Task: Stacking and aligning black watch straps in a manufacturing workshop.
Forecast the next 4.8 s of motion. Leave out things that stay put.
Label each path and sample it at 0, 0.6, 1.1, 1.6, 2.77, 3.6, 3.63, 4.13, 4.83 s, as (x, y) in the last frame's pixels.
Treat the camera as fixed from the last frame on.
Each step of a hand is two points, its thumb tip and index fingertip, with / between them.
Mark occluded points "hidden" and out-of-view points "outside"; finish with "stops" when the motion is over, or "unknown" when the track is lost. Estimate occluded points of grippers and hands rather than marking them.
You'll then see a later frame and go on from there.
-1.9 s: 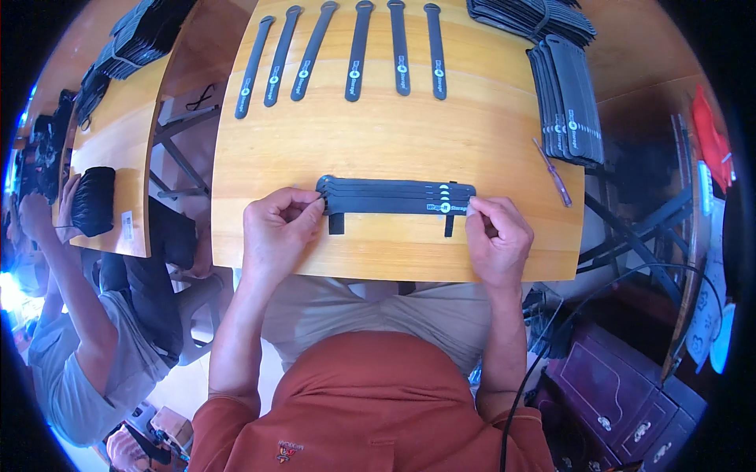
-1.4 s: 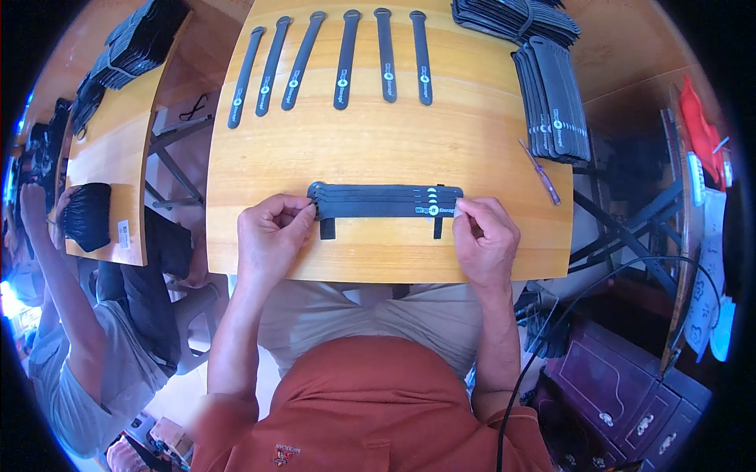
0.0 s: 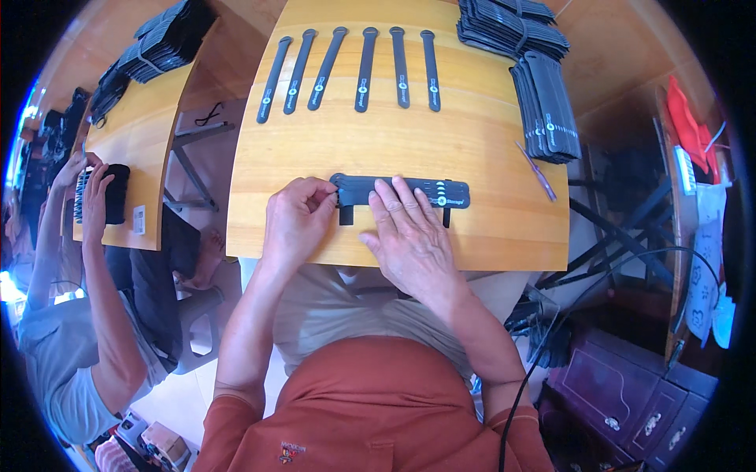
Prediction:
black strap with logo: (431, 70) (431, 70) (431, 70) (431, 65) (461, 117) (332, 248) (333, 249) (384, 232) (396, 206)
left hand: (331, 198)/(329, 192) (348, 235)/(349, 189) (339, 236)/(335, 191) (341, 240)/(341, 196) unknown
right hand: (369, 237)/(377, 197) (410, 237)/(430, 197) (433, 212)/(442, 192) (438, 109)/(446, 109) (478, 164)/(486, 158) (410, 282)/(407, 274) (413, 281)/(410, 273) (453, 236)/(451, 231) (466, 212)/(464, 201)

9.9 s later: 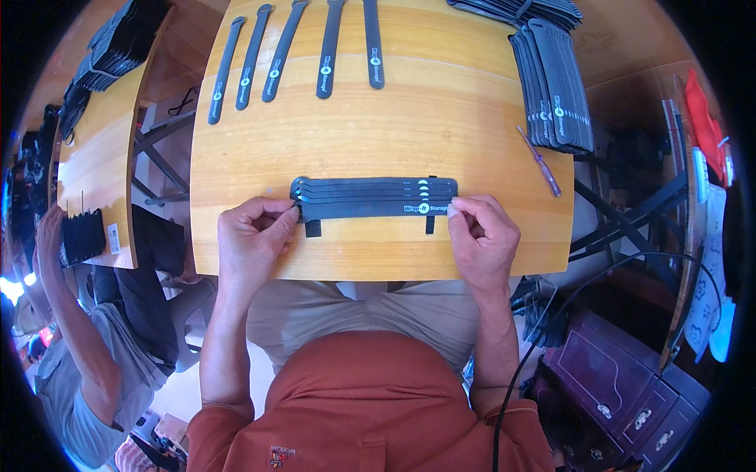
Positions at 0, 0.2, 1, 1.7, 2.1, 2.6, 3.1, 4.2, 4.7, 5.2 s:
black strap with logo: (373, 39) (373, 39) (373, 39) (373, 39) (373, 39) (373, 39) (373, 39) (373, 39) (374, 33) (407, 38)
left hand: (294, 210)/(294, 209) (294, 210)/(294, 209) (297, 207)/(297, 206) (295, 207)/(296, 205) (295, 207)/(294, 205) (296, 206)/(293, 202) (298, 207)/(294, 202) (306, 257)/(297, 200) (315, 261)/(302, 205) (310, 255)/(303, 207)
right hand: (456, 210)/(454, 204) (456, 210)/(454, 204) (456, 209)/(456, 204) (455, 208)/(455, 203) (455, 208)/(455, 202) (405, 225)/(409, 196) (409, 246)/(433, 197) (415, 177)/(427, 157) (387, 75)/(397, 64) (450, 80)/(447, 65)

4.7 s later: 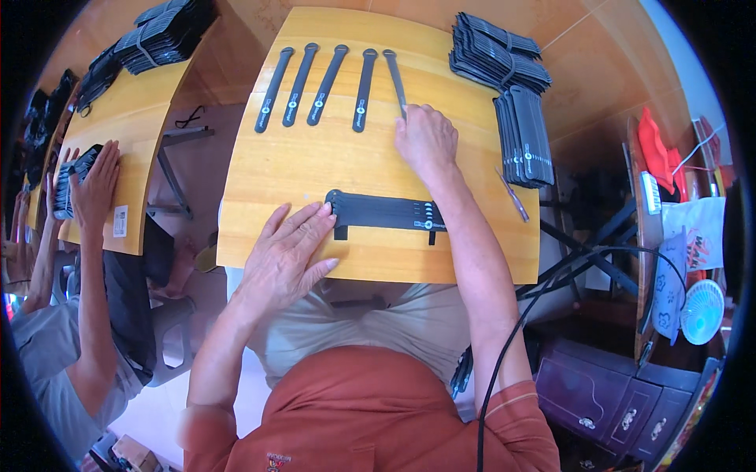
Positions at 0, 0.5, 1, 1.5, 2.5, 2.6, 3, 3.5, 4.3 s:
black strap with logo: (398, 87) (423, 95) (425, 96) (529, 60) (387, 238) (386, 239) (389, 234) (388, 228) (388, 227)
black strap with logo: (364, 90) (364, 90) (382, 84) (383, 83) (375, 106) stops
left hand: (334, 264)/(327, 216) (331, 258)/(329, 217) (396, 120)/(388, 87) (396, 123)/(380, 89) (324, 232)/(325, 232) (324, 233)/(324, 232) (320, 230)/(322, 227) (318, 224)/(317, 227) (319, 223)/(319, 223)
right hand: (401, 122)/(408, 114) (449, 131)/(447, 119) (451, 128)/(452, 119) (589, 111)/(592, 102) (446, 248)/(446, 240) (446, 247)/(446, 240) (449, 242)/(448, 233) (449, 237)/(448, 230) unknown

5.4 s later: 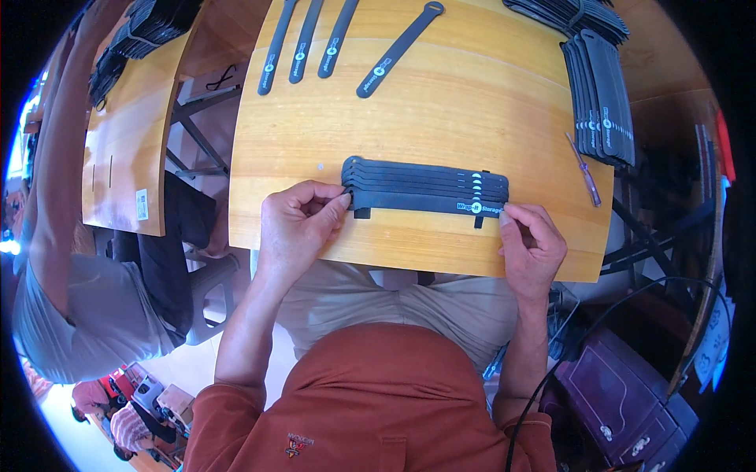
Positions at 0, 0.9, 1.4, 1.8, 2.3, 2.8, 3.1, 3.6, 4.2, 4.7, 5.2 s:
left hand: (344, 197)/(344, 197) (343, 197)/(341, 197) (342, 196)/(342, 198) (341, 197)/(340, 199) (341, 195)/(339, 197) (341, 197)/(341, 199) (339, 196)/(338, 197) (344, 193)/(341, 194) (344, 194)/(338, 192) (371, 217)/(366, 189) (378, 248)/(375, 192)
right hand: (504, 217)/(504, 210) (502, 220)/(502, 211) (503, 220)/(503, 210) (503, 219)/(502, 210) (502, 218)/(502, 209) (502, 220)/(501, 210) (498, 219)/(498, 210) (504, 217)/(501, 207) (504, 215)/(502, 205) (502, 216)/(502, 206) (446, 244)/(461, 199)

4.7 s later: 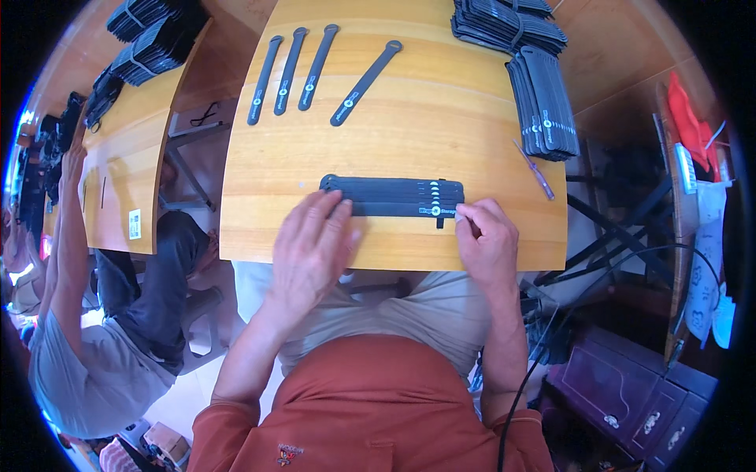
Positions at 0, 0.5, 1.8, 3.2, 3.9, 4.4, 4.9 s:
black strap with logo: (366, 83) (366, 83) (388, 76) (378, 236) (389, 216) stops
left hand: (346, 228)/(340, 202) (353, 257)/(348, 207) (342, 253)/(334, 204) (311, 240)/(314, 230) (318, 219)/(319, 215) stops
right hand: (462, 218)/(461, 209) (415, 249)/(424, 207) (385, 117)/(383, 112) (459, 228)/(457, 224) (463, 217)/(464, 209) stops

